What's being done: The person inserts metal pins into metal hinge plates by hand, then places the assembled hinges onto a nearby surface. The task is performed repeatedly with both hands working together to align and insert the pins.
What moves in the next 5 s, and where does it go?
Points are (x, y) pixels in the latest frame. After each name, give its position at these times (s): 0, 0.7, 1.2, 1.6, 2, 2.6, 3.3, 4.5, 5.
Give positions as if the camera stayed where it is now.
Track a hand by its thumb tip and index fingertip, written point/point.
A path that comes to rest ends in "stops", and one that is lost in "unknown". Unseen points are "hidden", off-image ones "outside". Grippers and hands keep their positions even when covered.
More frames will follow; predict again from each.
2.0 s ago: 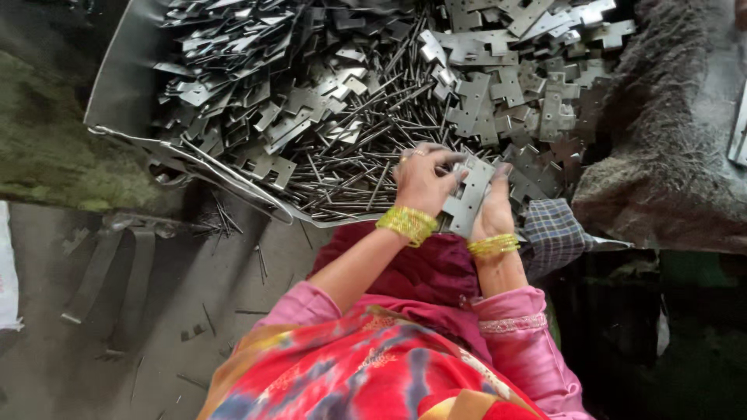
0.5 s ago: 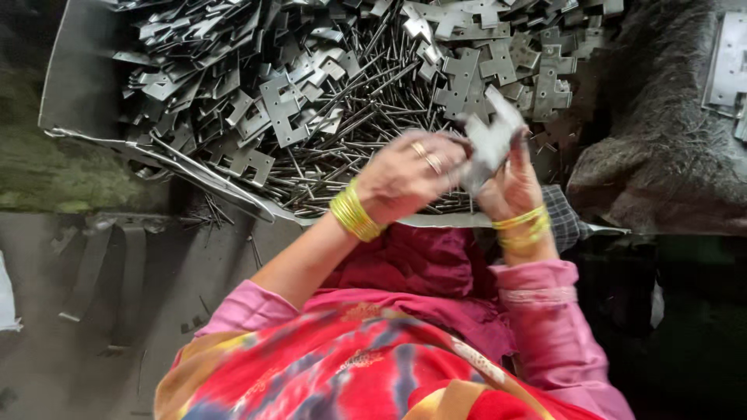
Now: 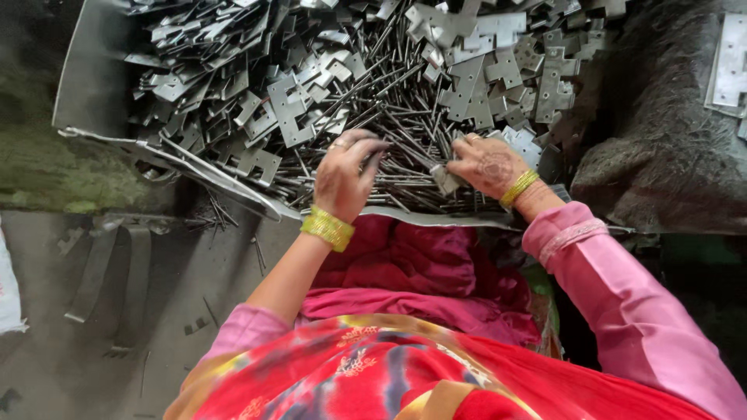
notched steel hinge plate: (445, 177) (536, 163) (430, 193) (407, 177) (499, 120) outside hidden hidden hidden
notched steel hinge plate: (465, 89) (466, 95) (433, 170) (421, 166) (490, 119) hidden hidden hidden hidden
notched steel hinge plate: (289, 111) (289, 111) (289, 111) (289, 111) (264, 103) (450, 169) (451, 156) (475, 178) (426, 161)
notched steel hinge plate: hidden hidden hidden hidden hidden hidden hidden (456, 143) (421, 166)
left hand: (381, 154)/(383, 147) (448, 101)/(444, 104) (443, 152)/(436, 127) (402, 178)/(399, 168) (319, 143)/(316, 126) (455, 115)/(448, 115) (407, 140)/(404, 135) (427, 156)/(432, 135) (399, 181)/(397, 172)
right hand: (462, 172)/(457, 169) (522, 144)/(514, 143) (479, 139)/(439, 132) (447, 147)/(455, 122) (512, 145)/(521, 127) (453, 172)/(448, 147) (467, 166)/(471, 169) (502, 142)/(481, 133) (449, 139)/(454, 114)

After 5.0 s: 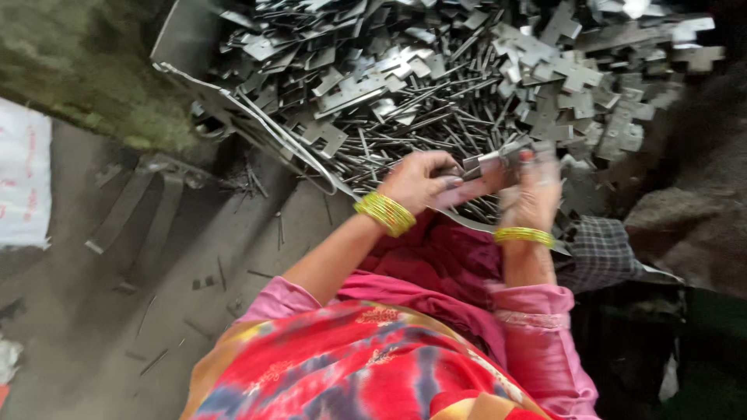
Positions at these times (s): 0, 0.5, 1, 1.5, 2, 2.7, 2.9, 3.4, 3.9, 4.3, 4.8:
notched steel hinge plate: (484, 175) (631, 151) outside hidden hidden hidden hidden hidden hidden hidden hidden
notched steel hinge plate: (481, 177) (616, 154) outside hidden hidden hidden hidden hidden hidden hidden hidden
notched steel hinge plate: hidden hidden hidden (495, 135) (522, 107) (695, 176) outside (671, 259) (580, 233) (559, 222) (485, 167)
notched steel hinge plate: hidden hidden hidden hidden hidden hidden hidden hidden hidden (557, 210) (487, 163)
thin metal pin: hidden hidden hidden hidden hidden (664, 167) (707, 223) (608, 245) (551, 223) hidden hidden
left hand: (458, 186)/(457, 178) (355, 100)/(353, 88) (347, 97)/(345, 98) (480, 126)/(477, 92) (413, 119)/(407, 108) (562, 156)/(559, 146) (573, 170)/(570, 154) (502, 147)/(493, 142) (520, 150)/(526, 148) (556, 185)/(555, 180) (466, 194)/(466, 189)
right hand: (515, 158)/(523, 137) (641, 186)/(645, 182) (723, 141)/outside (461, 173)/(489, 147) (504, 107)/(500, 106) (691, 170)/(677, 164) outside/(736, 210) (635, 233)/(628, 226) (566, 215)/(569, 204) (588, 214)/(550, 190) (492, 168)/(510, 146)

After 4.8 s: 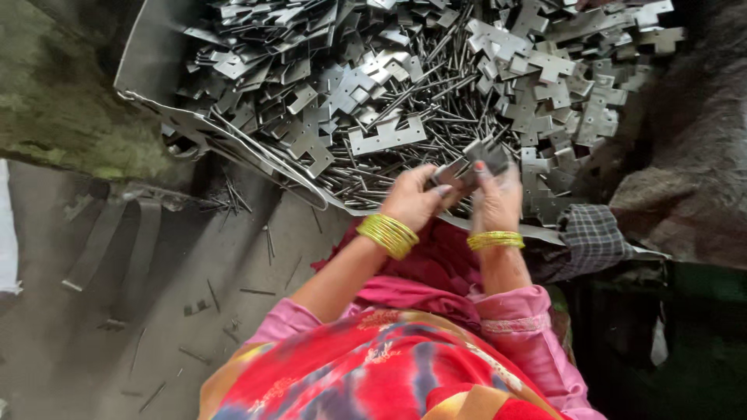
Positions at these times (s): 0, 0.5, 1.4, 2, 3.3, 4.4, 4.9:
notched steel hinge plate: (470, 167) (671, 143) outside hidden hidden hidden hidden
notched steel hinge plate: (473, 163) (671, 135) outside hidden hidden hidden hidden
notched steel hinge plate: (386, 135) (375, 153) (563, 171) (529, 155) (465, 175) outside outside
notched steel hinge plate: hidden hidden hidden hidden hidden (557, 166) (478, 118)
left hand: (452, 191)/(452, 186) (419, 149)/(418, 120) (488, 169)/(472, 149) (461, 176)/(453, 172) (451, 174)/(452, 163) (522, 148)/(529, 148) (434, 139)/(431, 133)
right hand: (476, 164)/(493, 142) (662, 179)/(686, 174) (547, 150)/(543, 145) (535, 161)/(534, 164) (488, 149)/(501, 124) (581, 185)/(587, 155) (492, 127)/(497, 128)

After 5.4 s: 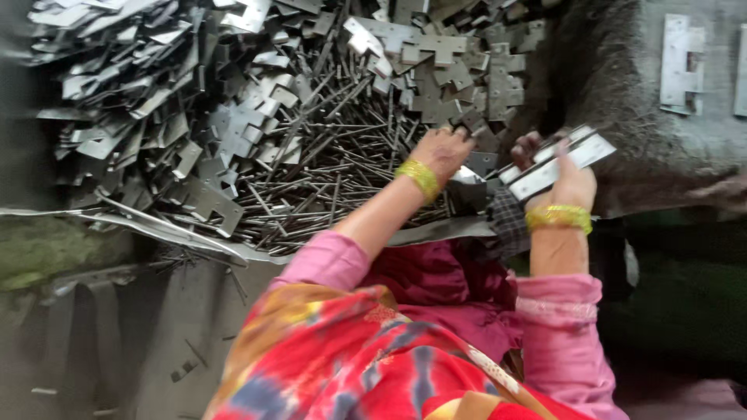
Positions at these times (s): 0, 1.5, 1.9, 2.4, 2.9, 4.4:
notched steel hinge plate: (558, 165) (394, 179) (474, 148) (745, 33) (680, 19) hidden
notched steel hinge plate: hidden hidden hidden (363, 143) (343, 158) (473, 164)
left hand: (454, 154)/(464, 144) (276, 120)/(256, 98) (295, 128)/(292, 118) (342, 149)/(353, 138) (320, 150)/(322, 154) (382, 61)/(370, 69)
right hand: (560, 140)/(554, 135) (414, 189)/(415, 172) (483, 170)/(492, 154) (733, 47)/outside (606, 64)/(616, 47) (479, 139)/(469, 135)

